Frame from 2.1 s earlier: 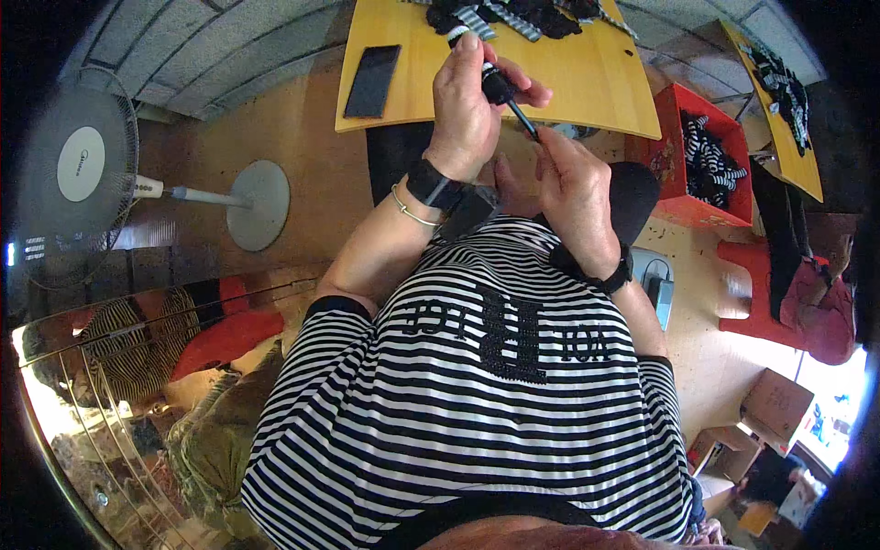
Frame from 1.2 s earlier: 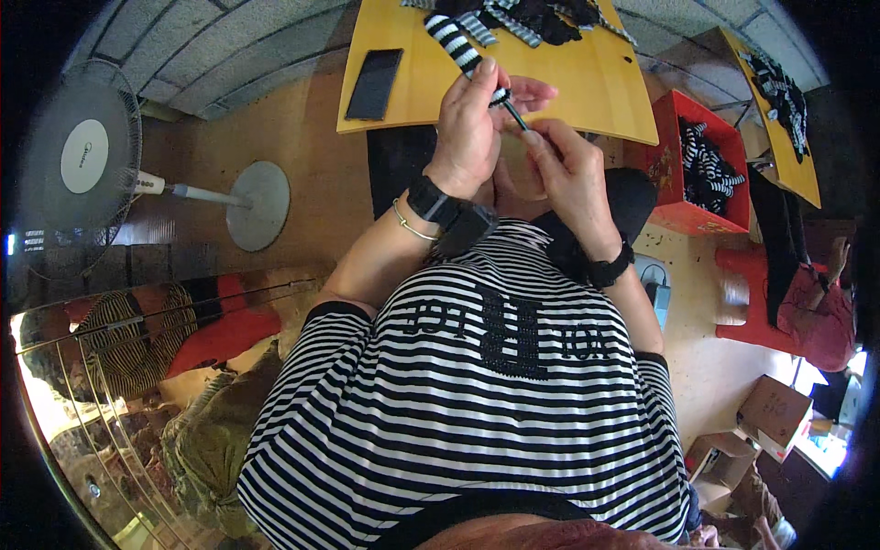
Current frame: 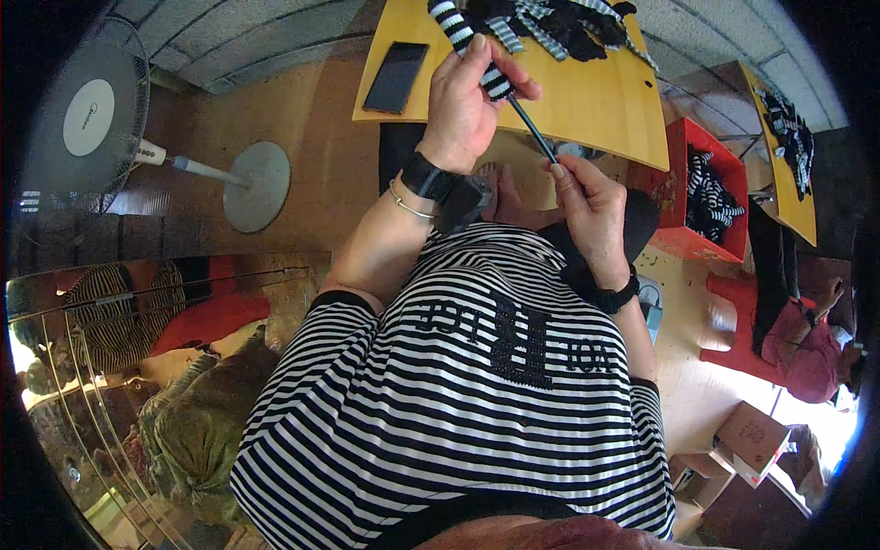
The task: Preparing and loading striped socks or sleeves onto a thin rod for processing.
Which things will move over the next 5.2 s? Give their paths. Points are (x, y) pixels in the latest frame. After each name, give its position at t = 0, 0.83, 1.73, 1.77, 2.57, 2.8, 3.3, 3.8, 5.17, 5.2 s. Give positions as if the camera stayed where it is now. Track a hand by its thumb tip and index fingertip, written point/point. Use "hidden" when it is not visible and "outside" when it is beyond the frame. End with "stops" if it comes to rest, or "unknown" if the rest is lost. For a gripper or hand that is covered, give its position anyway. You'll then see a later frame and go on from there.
thin black rod: (528, 124) (514, 119) (489, 111) (487, 112) (486, 110) (484, 111) (497, 116) (508, 120) hidden hidden
striped sock with black foot: (470, 48) (460, 52) (429, 57) (422, 52) (423, 56) (422, 57) (443, 47) (434, 64) (501, 60) (501, 62)
left hand: (476, 43)/(498, 58) (464, 46)/(499, 69) (412, 29)/(435, 30) (404, 27)/(427, 28) (414, 37)/(440, 46) (414, 39)/(444, 47) (462, 53)/(498, 62) (411, 36)/(439, 36) (449, 11)/(481, 3) (446, 8)/outside
right hand: (558, 169)/(551, 162) (537, 154)/(538, 148) (518, 143)/(514, 137) (521, 149)/(518, 143) (509, 140)/(509, 131) (501, 133)/(502, 129) (505, 106)/(504, 109) (520, 141)/(521, 136) (537, 137)/(529, 144) (539, 139)/(531, 145)

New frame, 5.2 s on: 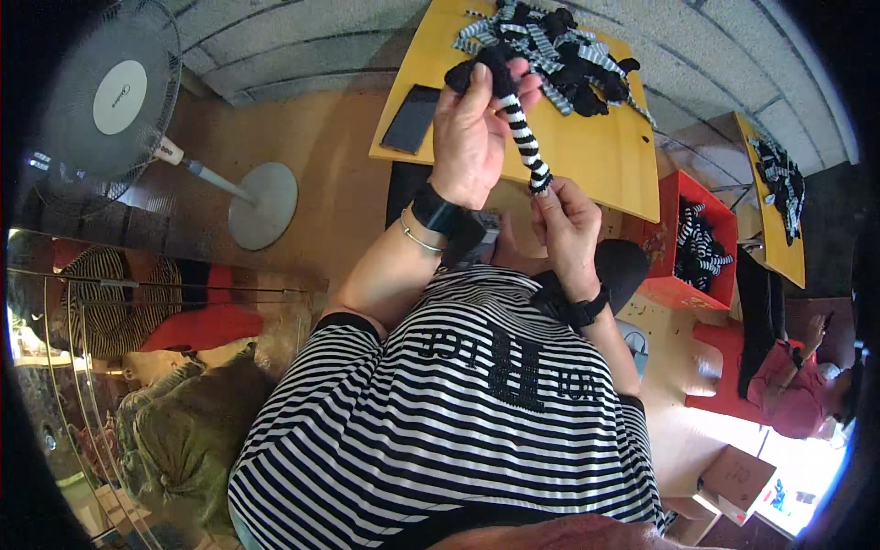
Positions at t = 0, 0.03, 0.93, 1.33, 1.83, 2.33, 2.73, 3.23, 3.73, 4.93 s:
striped sock with black foot: (514, 117) (514, 118) (546, 121) (549, 132) (540, 134) (557, 135) (535, 142) (527, 140) (530, 150) (537, 145)
left hand: (476, 68)/(503, 63) (474, 66)/(499, 59) (527, 74)/(547, 71) (533, 76)/(549, 89) (515, 71)/(545, 68) (556, 98)/(570, 143) (521, 87)/(546, 115) (482, 74)/(513, 80) (509, 101)/(518, 114) (516, 105)/(517, 110)
right hand: (539, 189)/(532, 194) (541, 191)/(534, 196) (555, 193)/(542, 200) (585, 205)/(578, 202) (574, 200)/(565, 198) (592, 195)/(592, 193) (584, 199)/(579, 191) (571, 194)/(565, 189) (574, 202)/(570, 197) (560, 209)/(546, 220)

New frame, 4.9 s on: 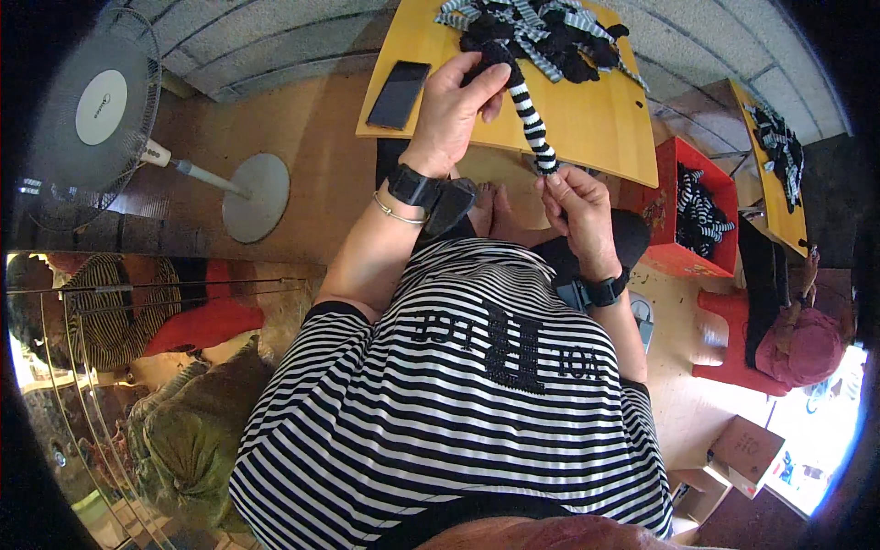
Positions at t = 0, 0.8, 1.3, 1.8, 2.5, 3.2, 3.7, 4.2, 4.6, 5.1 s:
thin black rod: hidden hidden (567, 130) (687, 143) (684, 178) (612, 134) (558, 120) (574, 132) (542, 128) (564, 129)
striped sock with black foot: (525, 110) (511, 122) (541, 143) (662, 149) hidden hidden hidden hidden hidden hidden
striped sock with black foot: hidden hidden hidden hidden (477, 77) (484, 117) (519, 180) (525, 204) (530, 204) (536, 185)
left hand: (500, 70)/(501, 75) (493, 84)/(495, 99) (533, 124)/(535, 138) (496, 53)/(490, 53) (453, 74)/(446, 71) (527, 120)/(521, 114) (532, 170)/(533, 160) (528, 184)/(524, 182) (540, 190)/(534, 192) (535, 177)/(533, 184)
right hand: (554, 175)/(540, 187) (546, 174)/(537, 185) (548, 174)/(545, 163) (665, 168)/(662, 168) (677, 194)/(674, 191) (599, 174)/(592, 175) (552, 171)/(547, 172) (552, 184)/(551, 188) (539, 182)/(534, 191) (549, 176)/(543, 186)

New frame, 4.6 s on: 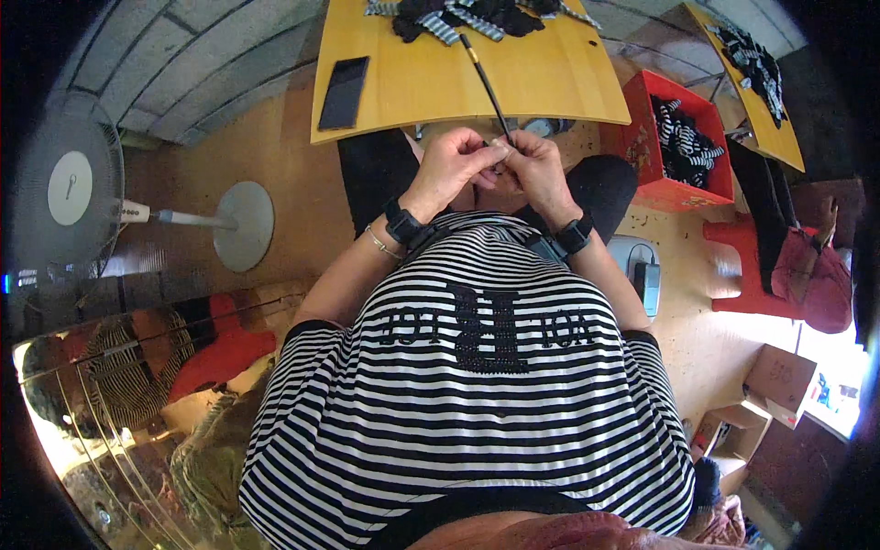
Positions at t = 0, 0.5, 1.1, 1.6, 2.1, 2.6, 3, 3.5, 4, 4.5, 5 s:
thin black rod: (487, 88) (510, 83) (484, 102) (447, 99) (467, 91) (440, 85) (478, 62) (463, 67) (456, 64) (457, 60) (476, 66)
striped sock with black foot: (494, 168) (496, 147) (493, 154) (473, 138) (484, 150) (472, 139) (469, 115) (458, 122) (446, 119) (457, 100) (463, 114)
left hand: (499, 151)/(494, 155) (491, 139)/(492, 147) (484, 150)/(486, 152) (475, 145)/(466, 148) (483, 147)/(467, 146) (470, 132)/(478, 132) (467, 121)/(473, 116) (446, 131)/(442, 122) (433, 134)/(426, 133) (436, 120)/(435, 115) (467, 138)/(460, 133)
right hand: (497, 143)/(495, 153) (507, 134)/(504, 146) (500, 154)/(509, 170) (479, 149)/(483, 150) (492, 144)/(498, 149) (482, 139)/(489, 131) (483, 109)/(488, 113) (470, 116)/(474, 119) (460, 111)/(460, 114) (465, 115)/(469, 117) (475, 111)/(474, 118)

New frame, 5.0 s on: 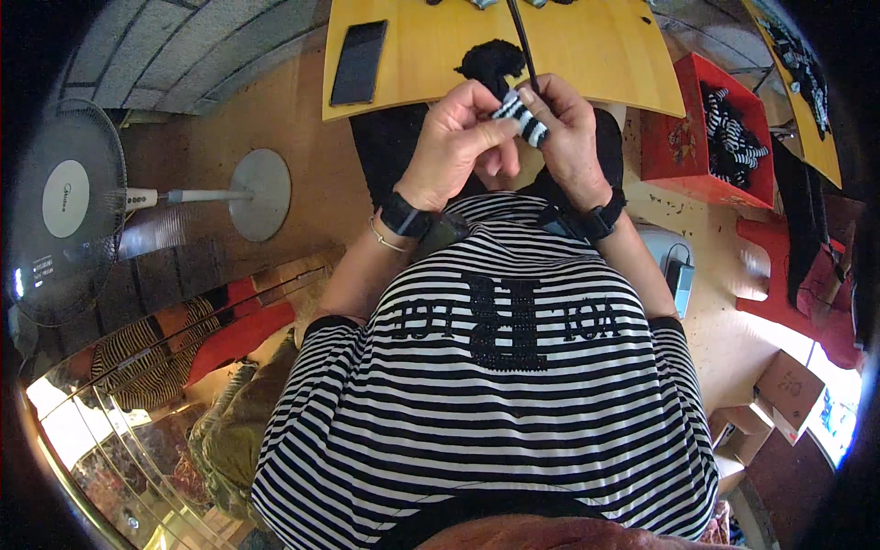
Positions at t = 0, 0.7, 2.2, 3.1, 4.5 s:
thin black rod: (523, 39) (497, 38) (523, 42) (503, 33) (484, 78)
striped sock with black foot: (506, 96) (486, 89) (510, 91) (467, 102) (392, 61)
left hand: (510, 128)/(502, 121) (474, 102)/(459, 92) (493, 97)/(486, 100) (456, 65)/(498, 86) (348, 47)/(395, 36)
right hand: (520, 93)/(519, 101) (505, 93)/(504, 106) (526, 81)/(515, 92) (532, 79)/(526, 61) (558, 139)/(541, 110)

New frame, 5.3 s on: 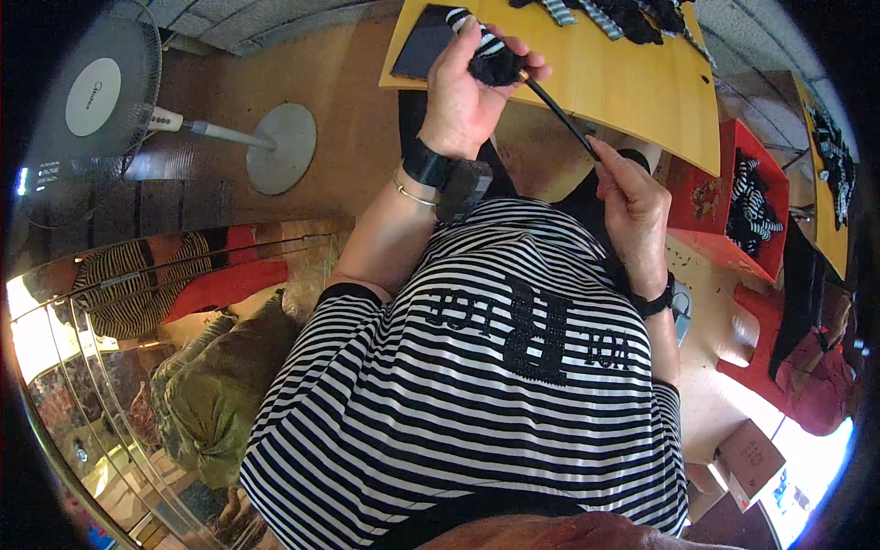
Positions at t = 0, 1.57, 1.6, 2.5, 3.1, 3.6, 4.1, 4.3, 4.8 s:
striped sock with black foot: (484, 49) (515, 8) (511, 6) (505, 23) (531, 27) (513, 46) (523, 49) (509, 47) (512, 51)
left hand: (463, 25)/(499, 37) (539, 13)/(565, 43) (532, 9)/(561, 40) outside (538, 10)/(557, 23) outside (525, 5)/(533, 11) outside (518, 15)/(508, 13)
right hand: (603, 173)/(595, 144) (575, 110)/(569, 96) (575, 109)/(569, 97) (561, 119)/(552, 115) (567, 107)/(554, 104) (587, 124)/(580, 110) (576, 123)/(568, 105) (573, 129)/(566, 114) (579, 123)/(565, 98)

